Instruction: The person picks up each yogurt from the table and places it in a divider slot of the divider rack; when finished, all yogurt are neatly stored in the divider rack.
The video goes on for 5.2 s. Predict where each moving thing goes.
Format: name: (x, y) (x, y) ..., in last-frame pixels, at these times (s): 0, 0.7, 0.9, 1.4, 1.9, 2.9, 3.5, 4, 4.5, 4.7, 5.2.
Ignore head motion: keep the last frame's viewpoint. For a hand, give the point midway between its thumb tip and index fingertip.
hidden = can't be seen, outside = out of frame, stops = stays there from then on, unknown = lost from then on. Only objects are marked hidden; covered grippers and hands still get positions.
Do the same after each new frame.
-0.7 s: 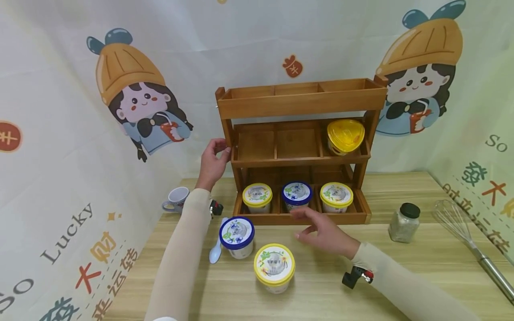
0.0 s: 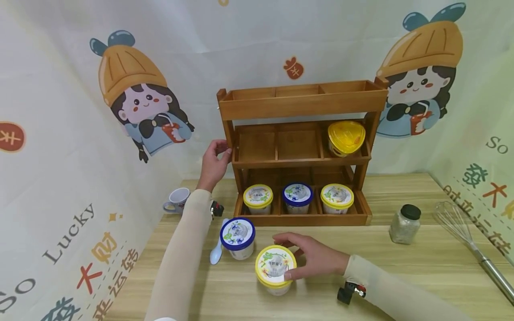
yellow-lidded yogurt cup: (275, 269) (278, 267) (278, 262) (278, 237) (285, 210) (296, 159) (299, 140) (294, 141) stops
right hand: (271, 247) (273, 254) (274, 249) (275, 227) (281, 203) (292, 158) (294, 142) (291, 143) (292, 145) (293, 146) (296, 158)

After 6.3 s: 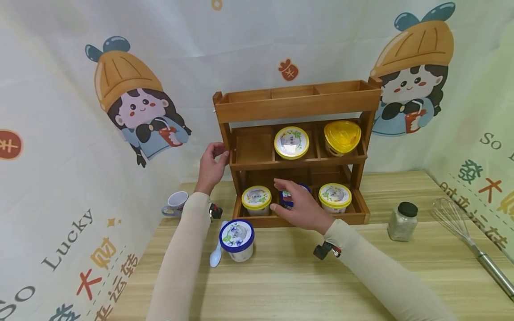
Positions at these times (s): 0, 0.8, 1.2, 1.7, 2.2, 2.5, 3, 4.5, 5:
blue-lidded yogurt cup: (238, 241) (238, 241) (238, 241) (237, 240) (238, 236) (239, 228) (247, 209) (251, 152) (250, 143)
right hand: (266, 191) (246, 211) (239, 222) (236, 228) (237, 224) (239, 218) (247, 200) (251, 153) (250, 144)

